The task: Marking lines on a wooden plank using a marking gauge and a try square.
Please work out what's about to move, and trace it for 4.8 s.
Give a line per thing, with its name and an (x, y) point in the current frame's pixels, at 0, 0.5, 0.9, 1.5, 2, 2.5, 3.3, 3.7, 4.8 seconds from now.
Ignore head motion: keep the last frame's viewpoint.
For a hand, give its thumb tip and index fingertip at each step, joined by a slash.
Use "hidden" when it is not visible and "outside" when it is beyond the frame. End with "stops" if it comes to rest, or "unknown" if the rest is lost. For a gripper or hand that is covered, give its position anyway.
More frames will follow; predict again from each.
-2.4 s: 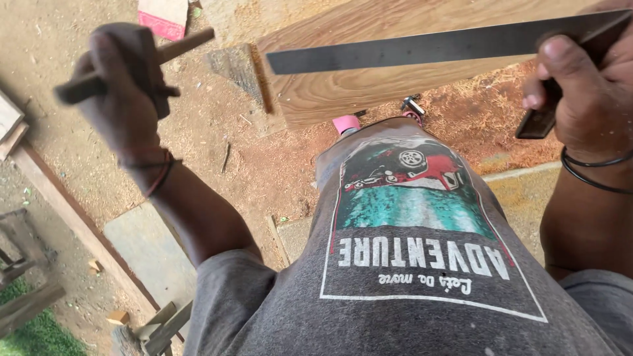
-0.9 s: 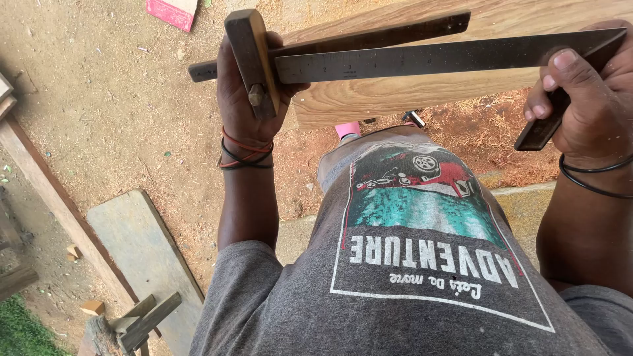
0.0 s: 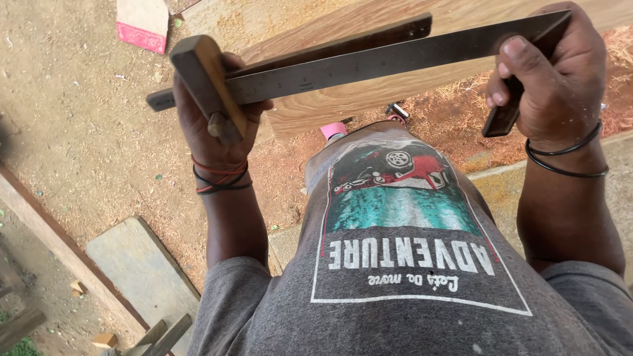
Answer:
wooden marking gauge: (242, 76) (236, 81) (235, 82) (230, 83) (241, 82) (242, 78) (235, 81) (228, 86) (232, 82)
metal try square: (425, 53) (411, 60) (413, 62) (408, 60) (429, 56) (430, 56) (420, 60) (408, 65) (406, 63)
left hand: (184, 87)/(205, 53) (181, 102)/(197, 59) (205, 124)/(190, 58) (180, 104)/(199, 62) (198, 101)/(207, 62) (173, 80)/(214, 56) (166, 86)/(211, 60) (162, 92)/(193, 63) (193, 120)/(185, 61)
right hand: (515, 38)/(524, 39) (515, 46)/(514, 48) (514, 49)/(512, 55) (506, 49)/(504, 51) (516, 55)/(516, 85) (511, 45)/(510, 72) (506, 46)/(509, 33) (504, 55)/(504, 47) (499, 50)/(500, 45)

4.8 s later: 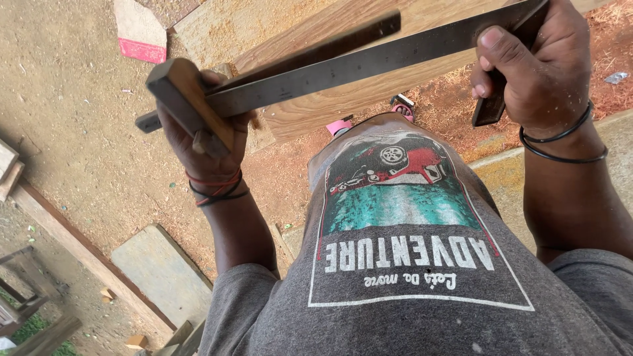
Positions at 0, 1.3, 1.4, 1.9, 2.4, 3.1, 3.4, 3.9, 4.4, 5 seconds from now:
wooden marking gauge: (220, 90) (204, 51) (202, 49) (206, 54) (200, 53) (204, 56) (204, 63) (187, 63) (226, 95) (196, 69)
metal try square: (398, 52) (336, 44) (336, 44) (336, 44) (336, 44) (336, 44) (336, 44) (336, 44) (336, 44) (420, 30)
left hand: (184, 132)/(171, 74) (166, 119)/(199, 103) (175, 138)/(204, 124) (200, 158)/(217, 149) (211, 141)/(223, 136) (218, 131)/(227, 126) (217, 124)/(225, 116) (228, 125)/(238, 117) (186, 104)/(219, 99) (148, 82)/(176, 52)
right hand: (489, 32)/(491, 26) (215, 42)/(230, 23) (211, 41)/(227, 22) (209, 39)/(224, 23) (199, 40)/(223, 32) (202, 41)/(226, 33) (203, 48)/(227, 37) (190, 50)/(214, 42) (282, 44)/(287, 26) (469, 35)/(478, 29)

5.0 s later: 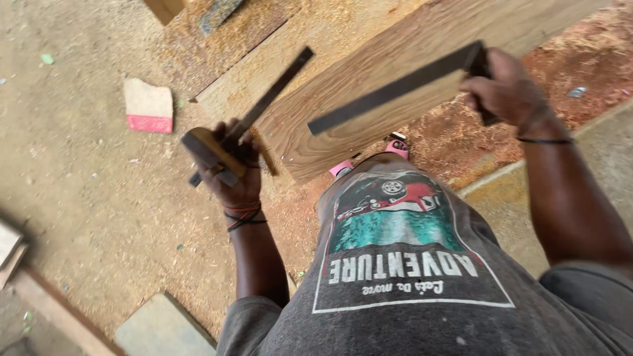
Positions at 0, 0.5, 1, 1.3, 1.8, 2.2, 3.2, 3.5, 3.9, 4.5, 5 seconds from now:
wooden marking gauge: (235, 135) (286, 130) (289, 135) (289, 136) (289, 137) (289, 135) (290, 139) (292, 139) (286, 140) (285, 139) (290, 139)
metal try square: (415, 80) (430, 89) (418, 96) (422, 96) (429, 95) (431, 95) (423, 103) stops
left hand: (195, 152)/(219, 124) (231, 133)/(276, 115) (237, 135)/(283, 116) (241, 137)/(280, 117) (242, 139)/(276, 117) (234, 138)/(281, 117) (257, 152)/(279, 122) (269, 164)/(271, 123) (240, 149)/(268, 121) (236, 148)/(268, 121) (257, 155)/(264, 120)
right hand: (463, 80)/(469, 75) (495, 73)/(501, 92) (483, 83)/(486, 92) (486, 83)/(489, 87) (490, 86)/(496, 84) (489, 85)/(492, 93) (495, 93)/(499, 92) stops

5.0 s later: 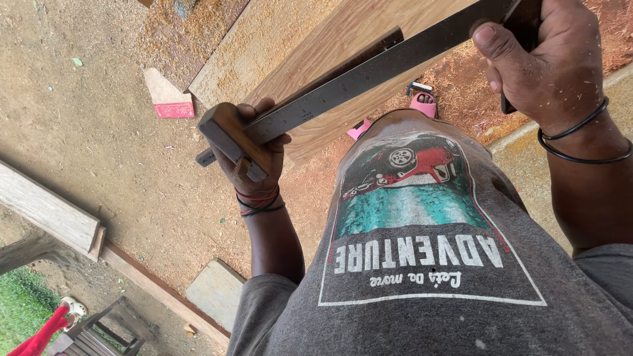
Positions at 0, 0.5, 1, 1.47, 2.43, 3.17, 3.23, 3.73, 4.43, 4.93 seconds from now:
wooden marking gauge: (256, 122) (258, 121) (257, 122) (256, 121) (175, 148) outside outside outside (440, 34) (437, 40)
metal try square: (405, 55) (408, 53) (408, 55) (408, 55) outside outside stops
left hand: (222, 144)/(226, 105) (242, 154)/(229, 104) (215, 136)/(242, 104) (227, 144)/(230, 104) (180, 165)/(148, 141) (479, 12)/outside (512, 25)/outside (381, 41)/outside (317, 81)/(299, 24) (310, 90)/(297, 30)
right hand: (478, 38)/(488, 31) (479, 31)/(488, 23) (479, 35)/(489, 25) (478, 35)/(487, 25) outside (460, 58)/outside (519, 33)/outside outside (436, 32)/(485, 36) (428, 37)/(481, 40)

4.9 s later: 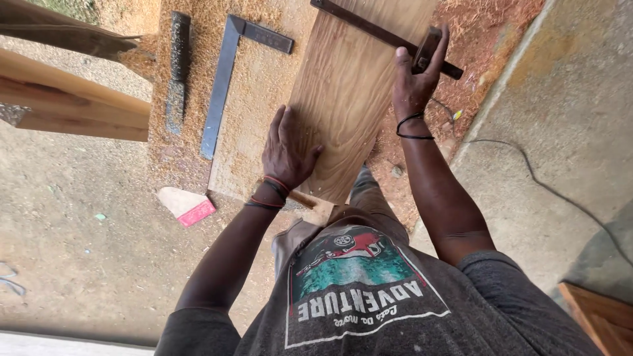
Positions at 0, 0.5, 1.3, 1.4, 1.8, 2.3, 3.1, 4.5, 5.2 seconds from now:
wooden marking gauge: (408, 47) (361, 155) (343, 200) (345, 194) (348, 185) (347, 188) (345, 194) (362, 158) (306, 155)
metal try square: (224, 71) (224, 71) (224, 71) (224, 71) (224, 71) (224, 71) (224, 71) (224, 71) (231, 84)
left hand: (319, 147)/(284, 107) (288, 192)/(273, 137) (291, 191)/(284, 143) (291, 192)/(282, 140) (290, 189)/(277, 137) (291, 187)/(278, 137) (291, 189)/(277, 137) (291, 191)/(275, 138) (235, 119)/(218, 108)
right hand: (399, 50)/(447, 26) (354, 162)/(394, 146) (335, 203)/(371, 190) (337, 198)/(373, 185) (338, 189)/(376, 176) (339, 193)/(375, 179) (336, 196)/(372, 181) (350, 163)/(389, 149) (294, 168)/(304, 126)

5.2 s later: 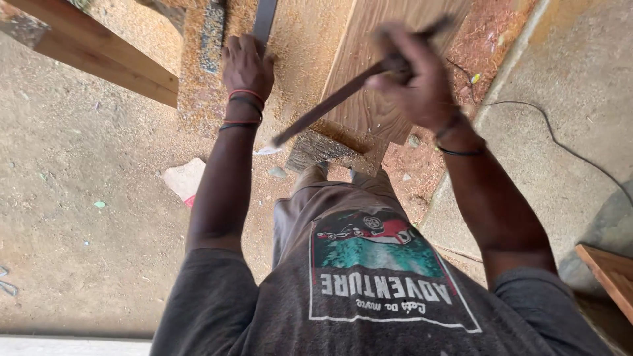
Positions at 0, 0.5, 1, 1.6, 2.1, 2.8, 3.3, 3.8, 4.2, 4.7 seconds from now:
wooden marking gauge: (381, 69) (289, 80) stops
metal try square: (265, 18) (269, 7) outside (605, 117) (445, 122) (420, 111) (421, 110) (417, 114) (409, 111) (413, 109)
left hand: (271, 58)/(252, 45) (269, 53)/(245, 46) (229, 38)/(201, 34) (163, 81)/(169, 76) (396, 144)/(403, 114) (383, 120)/(379, 81) (382, 120)/(378, 82) (387, 119)/(383, 82) (385, 120)/(380, 85) (384, 124)/(377, 86)
right hand: (372, 81)/(388, 26) (287, 86)/(281, 57) (409, 54)/outside outside (503, 130)/(498, 145) (478, 115)/(471, 132) (477, 111)/(471, 130) (474, 115)/(472, 128) (464, 114)/(459, 125) (462, 112)/(456, 124)

